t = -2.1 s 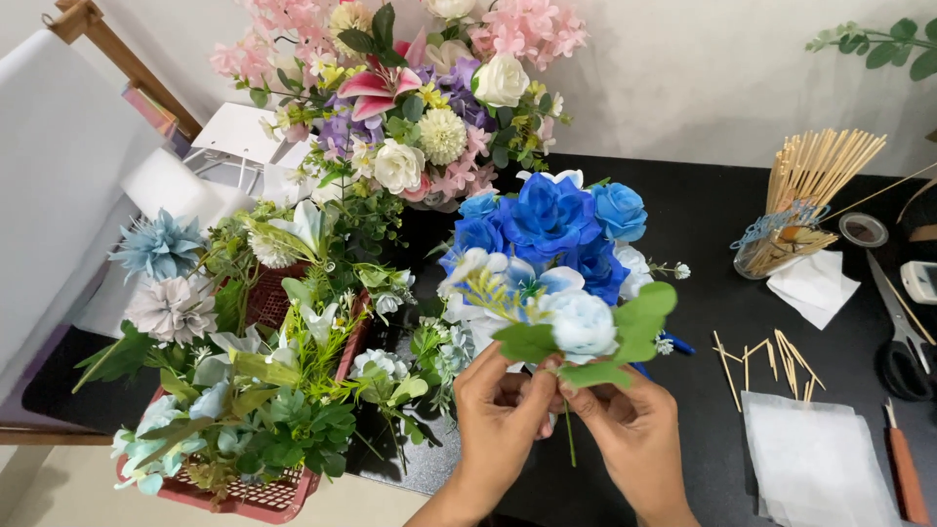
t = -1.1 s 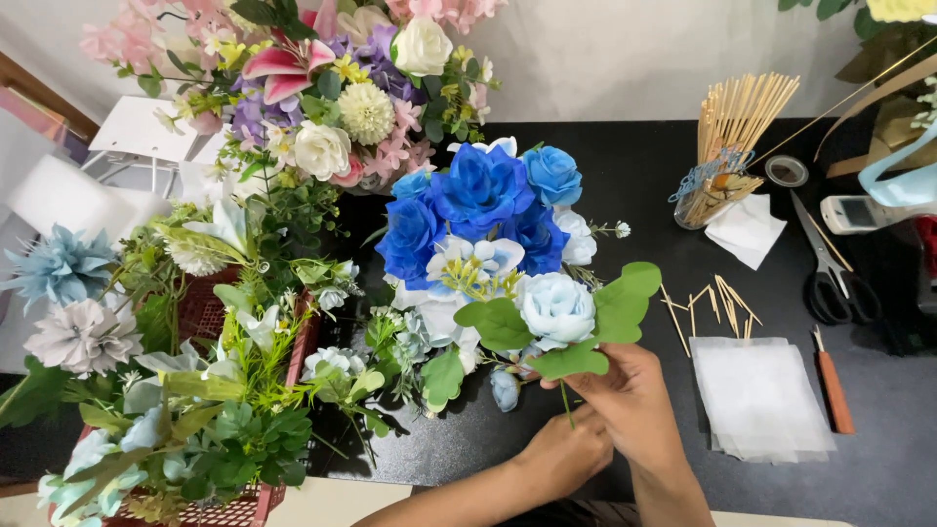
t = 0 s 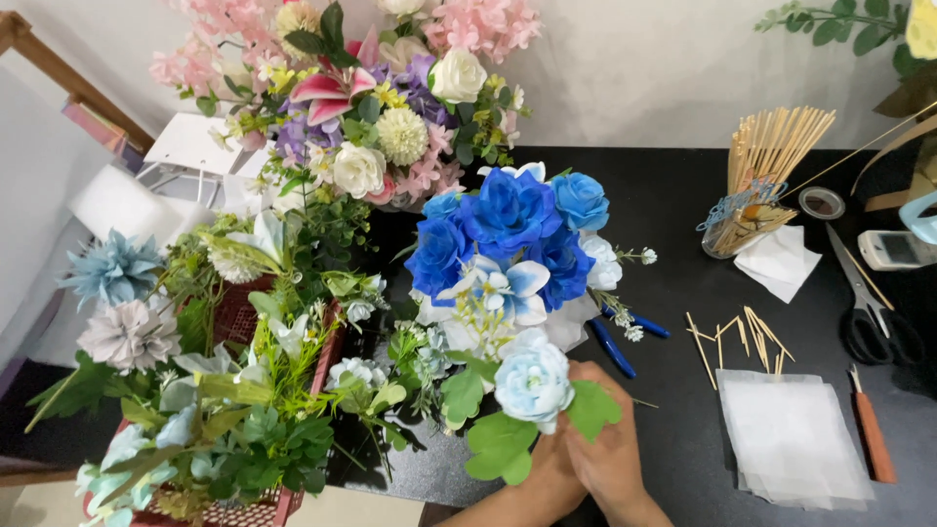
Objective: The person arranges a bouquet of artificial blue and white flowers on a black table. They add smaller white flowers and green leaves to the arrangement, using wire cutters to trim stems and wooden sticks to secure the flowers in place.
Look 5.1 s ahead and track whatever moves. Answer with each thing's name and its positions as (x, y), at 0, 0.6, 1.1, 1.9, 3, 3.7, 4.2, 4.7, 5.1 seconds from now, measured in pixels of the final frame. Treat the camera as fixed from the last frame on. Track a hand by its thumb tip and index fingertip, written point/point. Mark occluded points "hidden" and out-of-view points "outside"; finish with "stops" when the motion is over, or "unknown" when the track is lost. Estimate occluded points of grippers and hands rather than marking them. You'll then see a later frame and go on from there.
pale blue artificial flower stem with white blossoms: (533, 384) (564, 351) (514, 310) (393, 379) (359, 388) (296, 339) (351, 349) (349, 361) (362, 350)
left hand: (536, 460)/(533, 448) (561, 414)/(556, 407) (531, 403)/(527, 404) (443, 401)/(440, 401) (389, 405)/(400, 397) (337, 366)/(347, 363) (385, 383)/(394, 376) (461, 439)/(436, 429) (477, 401)/(473, 392)
right hand: (556, 402)/(553, 385) (573, 383)/(590, 338) (535, 388)/(533, 368) (492, 425)/(493, 423) (442, 437)/(458, 450) (453, 437)/(454, 424) (453, 426)/(454, 406) (470, 414)/(480, 416) (489, 409)/(489, 401)

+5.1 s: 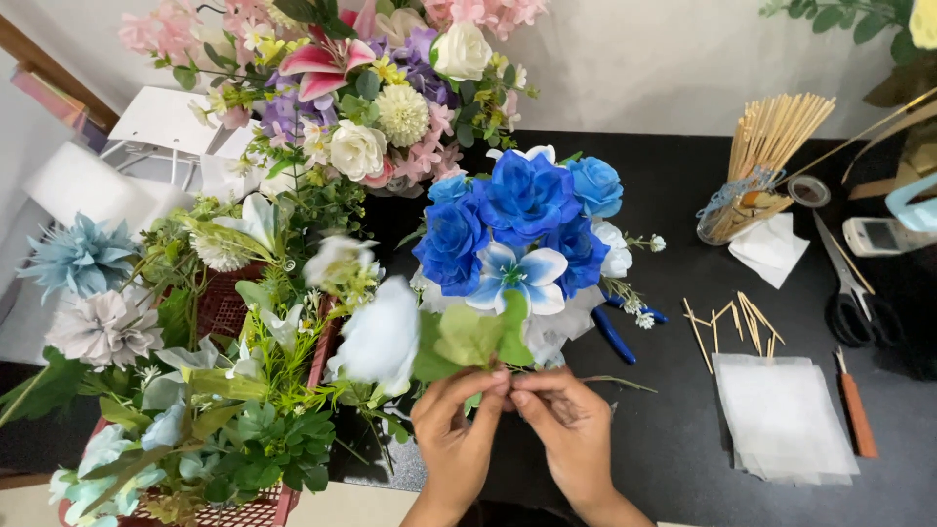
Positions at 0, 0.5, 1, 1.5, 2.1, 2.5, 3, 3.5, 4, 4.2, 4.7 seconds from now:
pale blue artificial flower stem with white blossoms: (384, 335) (420, 278) (394, 281) (487, 284) (509, 270) (529, 282) (519, 286) (528, 279) (535, 288) stops
blue-handled wire cutters: (616, 322) (608, 322) (698, 359) (552, 428) (561, 420) (560, 413) (547, 412) (555, 422) stops
left hand: (508, 386)/(505, 376) (524, 399)/(505, 345) (511, 394)/(523, 357) (491, 440)/(522, 389) (524, 438)/(535, 386) (534, 430)/(547, 387) (517, 427)/(527, 386) (528, 427)/(537, 383) (544, 434)/(553, 388) (540, 428)/(536, 431) (541, 436)/(551, 385)
right hand: (517, 394)/(517, 385) (584, 342)/(621, 297) (707, 375)/(668, 345) (540, 443)/(525, 416) (549, 439)/(546, 407) (544, 434)/(547, 395) (530, 425)/(531, 387) (539, 440)/(537, 405) (545, 436)/(556, 418) (547, 433)/(557, 414) (550, 429)/(539, 408)

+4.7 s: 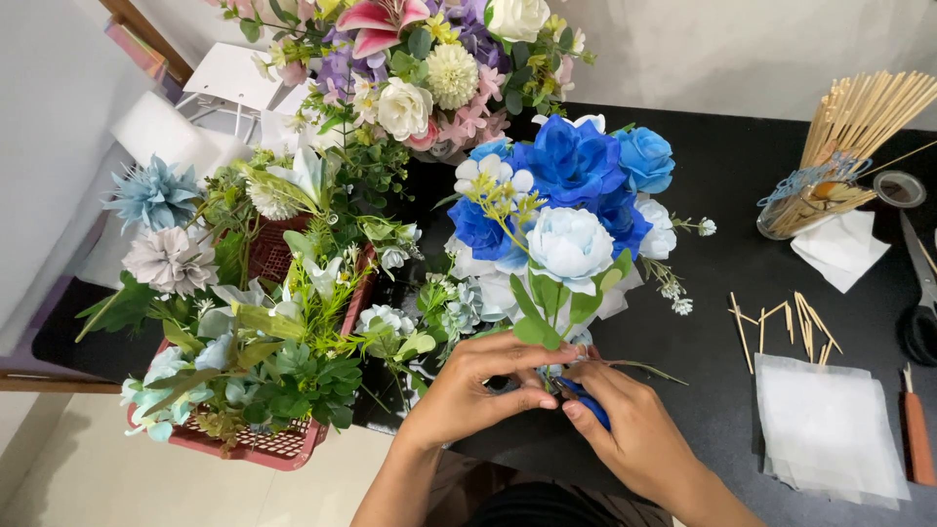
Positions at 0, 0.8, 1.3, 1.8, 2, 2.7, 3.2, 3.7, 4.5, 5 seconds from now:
pale blue artificial flower stem with white blossoms: (568, 250) (562, 249) (568, 247) (590, 257) (590, 260) (592, 237) (614, 233) (621, 233) (621, 251) (604, 235)
blue-handled wire cutters: (581, 398) (579, 394) (580, 392) (586, 394) (588, 393) (591, 383) (595, 375) (594, 376) (590, 373) (596, 383)
left hand: (556, 402)/(571, 354) (548, 395)/(565, 351) (549, 395)/(565, 355) (558, 391)/(576, 360) (561, 392)/(578, 356) (567, 379)/(584, 338) (568, 362)/(584, 328) (573, 365)/(586, 327) (578, 368)/(593, 334) (571, 367)/(583, 326)
right hand: (568, 400)/(560, 380) (566, 400)/(563, 377) (556, 403)/(577, 381) (572, 399)/(566, 369) (573, 398)/(568, 374) (572, 391)/(575, 358) (574, 380)/(577, 349) (575, 376)/(558, 341) (580, 375)/(571, 343) (580, 382)/(564, 346)

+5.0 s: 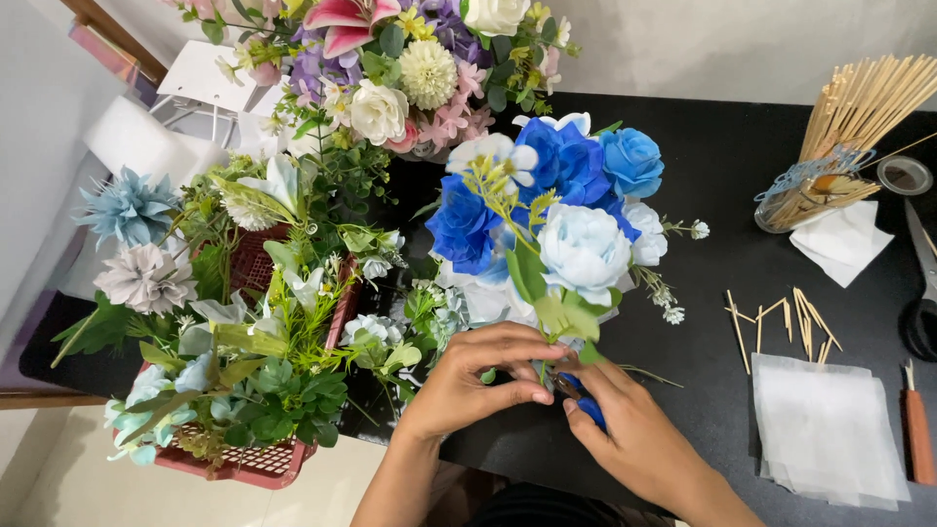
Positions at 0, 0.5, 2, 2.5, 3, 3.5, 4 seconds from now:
pale blue artificial flower stem with white blossoms: (583, 253) (590, 254) (563, 244) (566, 249) (612, 274) (597, 265) (592, 250)
right hand: (564, 401)/(549, 360) (563, 399)/(553, 372) (554, 397)/(546, 353) (562, 387)/(561, 359) (563, 385)/(573, 359) (561, 385)/(564, 367) (550, 397)/(553, 370)

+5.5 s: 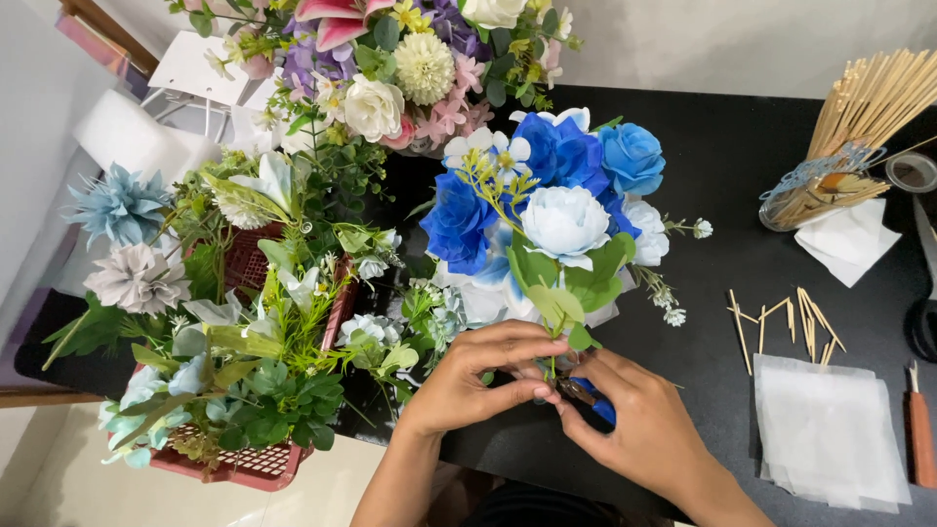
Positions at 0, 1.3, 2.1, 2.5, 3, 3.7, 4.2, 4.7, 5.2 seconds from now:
pale blue artificial flower stem with white blossoms: (564, 230) (544, 259) (543, 299) (584, 362) (698, 359) (657, 341) (671, 340) (819, 323) (587, 376)
blue-handled wire cutters: (590, 400) (652, 321) (664, 312) stops
green leaf sprig: hidden hidden hidden hidden hidden hidden (589, 350) (618, 386) (632, 430)
left hand: (548, 390)/(564, 347) (546, 386)/(563, 364) (570, 396)/(602, 383) (535, 404)/(595, 393) (621, 418)/(618, 418) (624, 399)/(615, 386) (596, 394)/(588, 389) (602, 422)/(587, 425) (580, 408)/(576, 391)
right hand: (559, 401)/(570, 388) (637, 327)/(672, 311) (609, 380)/(588, 354) (596, 399)/(592, 352) (659, 393)/(676, 372) (627, 383)/(625, 362) (613, 372)/(622, 348) (713, 351)/(735, 344) (608, 383)/(602, 372)

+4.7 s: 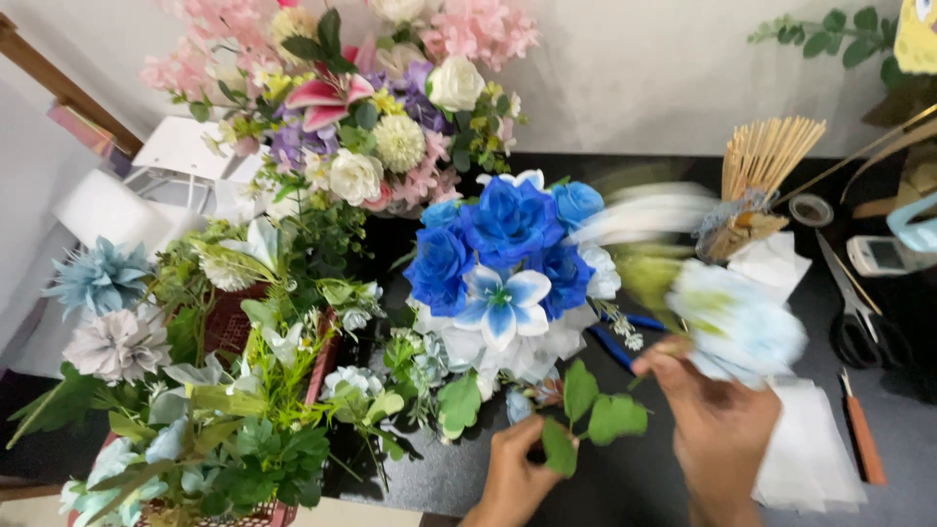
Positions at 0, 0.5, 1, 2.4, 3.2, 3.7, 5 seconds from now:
pale blue artificial flower stem with white blossoms: (732, 325) (558, 395) (472, 417) (474, 359) (526, 359) (522, 374) (557, 359)
green leaf sprig: (590, 417) (606, 456) (624, 426) stops
left hand: (576, 442)/(562, 447) (554, 425)/(549, 410) (508, 404)/(495, 393) (479, 350)/(471, 336) (525, 425)/(527, 426) (521, 434)/(523, 439) (530, 405)/(528, 415)
right hand: (657, 357)/(673, 349) (576, 400)/(570, 390) (519, 396)/(513, 383) (526, 353)/(509, 349) (532, 391)/(525, 380) (521, 407)/(514, 389) (529, 397)/(530, 375)

